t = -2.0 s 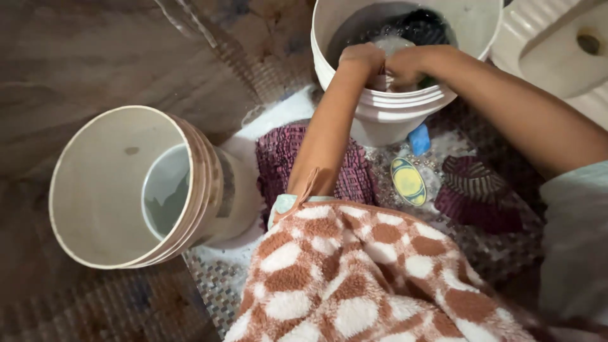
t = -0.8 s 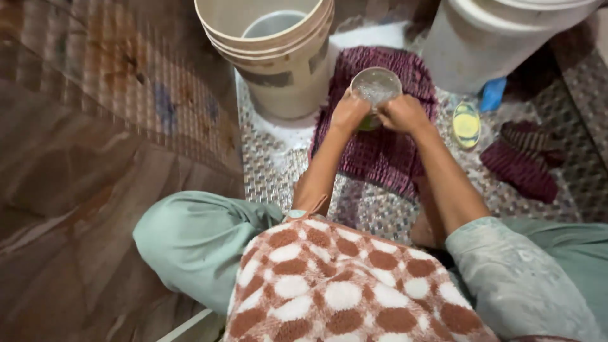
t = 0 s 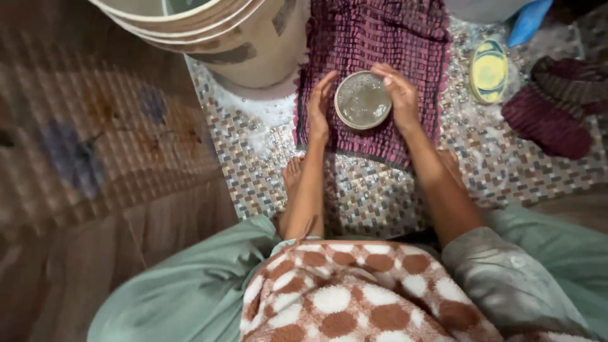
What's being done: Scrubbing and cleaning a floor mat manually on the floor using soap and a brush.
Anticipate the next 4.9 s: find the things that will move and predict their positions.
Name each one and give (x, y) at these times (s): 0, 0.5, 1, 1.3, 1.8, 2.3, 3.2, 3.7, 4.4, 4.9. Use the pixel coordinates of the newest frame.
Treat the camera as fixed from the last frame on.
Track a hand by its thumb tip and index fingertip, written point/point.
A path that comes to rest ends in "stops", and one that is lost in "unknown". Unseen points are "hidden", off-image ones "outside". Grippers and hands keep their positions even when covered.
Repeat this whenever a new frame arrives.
small plastic tub with green label: (363, 100) (367, 107) (365, 142) (343, 140) (396, 151) (402, 120) (229, 106) (223, 108) stops
yellow oval scrub brush: (488, 71) (488, 71) (488, 71) (488, 71) (488, 71) (488, 71) (488, 71) (488, 71) (390, 69) (509, 39)
left hand: (315, 86)/(328, 72) (328, 74)/(354, 76) (384, 106)/(389, 116) (317, 105)/(332, 100) (383, 84)/(384, 110) (383, 79)/(387, 90) (254, 102)/(227, 96) (362, 128)/(342, 107) (365, 132)/(314, 117) (361, 129)/(309, 113)
right hand: (385, 79)/(376, 69) (376, 75)/(366, 73) (391, 103)/(382, 99) (345, 105)/(339, 106) (413, 106)/(402, 109) (411, 88)/(402, 93) (438, 81)/(438, 77) (404, 96)/(425, 71) (388, 94)/(413, 56) (482, 55)/(536, 31)

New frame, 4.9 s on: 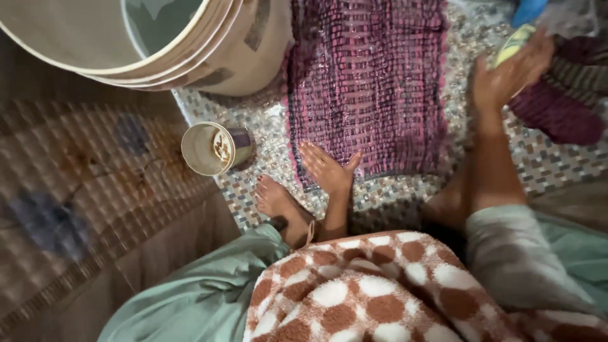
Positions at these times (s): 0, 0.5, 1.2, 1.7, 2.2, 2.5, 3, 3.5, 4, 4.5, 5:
yellow oval scrub brush: (514, 52) (477, 68) stops
blue soap bar: (529, 10) hidden hidden (443, 79) (358, 140) (348, 136) (314, 142) (290, 103) (292, 140) (344, 174) (369, 185)
left hand: (362, 152)/(306, 143) (430, 83)/(439, 48) (476, 25)/(478, 10) (408, 82)/(412, 67) (349, 134)/(351, 117) (341, 137)/(343, 118) (342, 157)/(297, 136) (342, 160)/(290, 150) (340, 164)/(287, 153) (340, 167)/(285, 153) (343, 161)/(339, 140)

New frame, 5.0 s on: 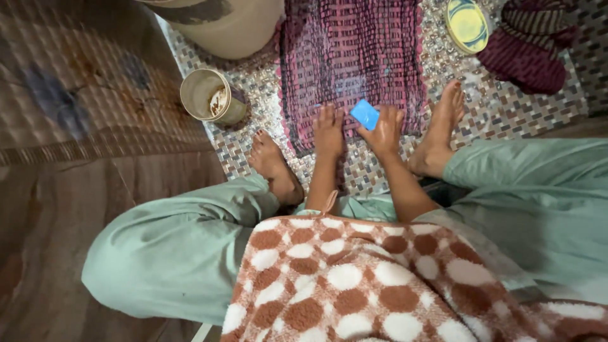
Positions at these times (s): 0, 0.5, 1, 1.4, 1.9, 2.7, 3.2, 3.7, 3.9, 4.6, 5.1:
blue soap bar: (365, 114) (365, 103) (392, 73) (390, 73) (365, 96) (346, 60) (384, 15) (310, 3) outside (366, 54) (328, 97)
pink and black woven floor mat: (351, 59) (351, 59) (348, 67) (356, 72) (360, 80) stops
left hand: (337, 128)/(334, 104) (342, 134)/(339, 112) (361, 142)/(355, 128) (354, 140)/(350, 141) (348, 109)/(339, 98) (332, 113)/(323, 89) (332, 110)/(323, 87) (330, 107)/(319, 84) (331, 108)/(319, 85) (328, 113)/(318, 90) (316, 116)/(296, 105)
right hand: (360, 127)/(377, 107) (368, 106)/(376, 94) (391, 82)/(388, 75) (393, 81)/(390, 74) (366, 101)/(375, 79) (341, 87)/(348, 80) (368, 33)/(378, 20) (308, 13)/(311, 19) (305, 20)/(309, 16) (364, 65)/(366, 50) (333, 108)/(326, 102)

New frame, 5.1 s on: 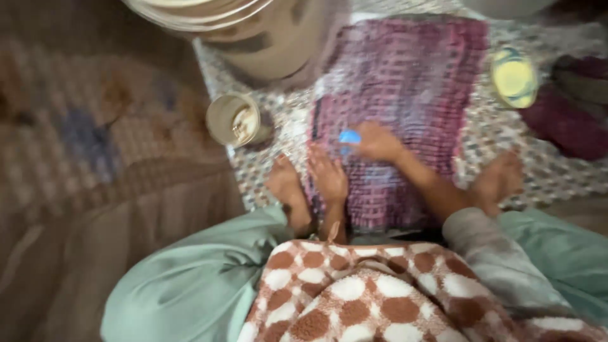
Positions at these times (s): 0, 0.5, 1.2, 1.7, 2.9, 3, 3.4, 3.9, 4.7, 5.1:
blue soap bar: (350, 138) (340, 111) (432, 135) (470, 72) (507, 40) stops
left hand: (336, 157)/(316, 144) (339, 166)/(314, 156) (390, 141)/(401, 122) (414, 151)/(421, 122) (437, 45)/(443, 19) (425, 48)/(427, 23) (362, 42)/(354, 23) (358, 66)/(344, 47) (369, 179)/(360, 159) (371, 150)/(361, 125)
right hand: (354, 148)/(347, 141) (341, 128)/(339, 115) (417, 138)/(431, 124) (462, 72)/(480, 67) (454, 45)/(492, 26) (427, 66)/(450, 40) (406, 47)/(429, 19) (394, 57)/(412, 34) (370, 176)/(381, 153) (379, 140)/(388, 115)

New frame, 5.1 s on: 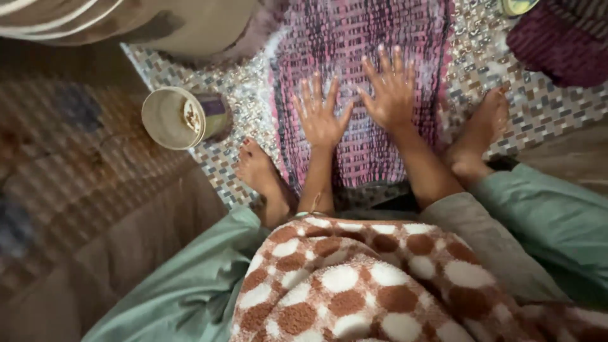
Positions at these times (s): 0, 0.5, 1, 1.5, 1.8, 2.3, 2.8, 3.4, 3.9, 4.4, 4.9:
left hand: (352, 101)/(336, 74) (342, 31)/(331, 0) (340, 106)/(328, 81) (341, 109)/(330, 85) (339, 98)/(327, 75) (324, 94)/(310, 68) (327, 122)/(308, 102) (304, 130)/(266, 109) (294, 127)/(274, 102) (295, 123)/(281, 99) (286, 130)/(267, 110)
right hand: (359, 88)/(366, 57) (357, 10)/outside (367, 90)/(386, 61) (364, 94)/(362, 70) (354, 93)/(348, 69) (343, 57)/(350, 27) (357, 96)/(375, 70) (318, 112)/(299, 100) (290, 77)/(289, 45) (377, 87)/(403, 54) (357, 134)/(352, 108)

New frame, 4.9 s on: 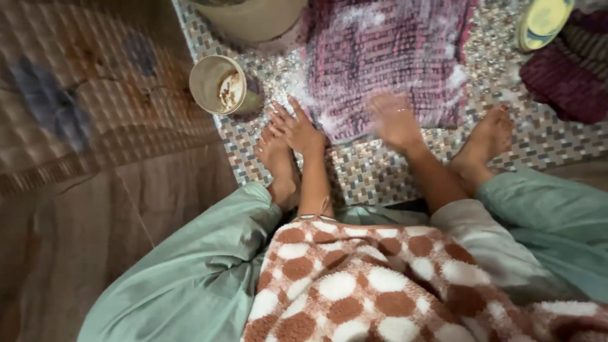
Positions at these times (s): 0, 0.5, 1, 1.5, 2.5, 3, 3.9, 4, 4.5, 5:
pink and black woven floor mat: (388, 52) (388, 52) (388, 52) (388, 52) (388, 52) (388, 52) (388, 52) (388, 52) (388, 52) (377, 107)
left hand: (303, 119)/(288, 97) (310, 118)/(292, 94) (344, 120)/(339, 98) (362, 98)/(349, 74) (371, 53)/(361, 25) (365, 115)/(347, 101) (359, 83)/(357, 56) (357, 74)/(349, 47) (344, 45)/(321, 24) (340, 115)/(316, 98)
right hand: (369, 130)/(369, 105) (339, 142)/(345, 116) (371, 111)/(386, 86) (377, 87)/(386, 64) (386, 35)/(410, 5) (385, 109)/(404, 93) (368, 76)/(372, 48) (387, 55)/(396, 29) (393, 7)/outside (383, 84)/(407, 61)

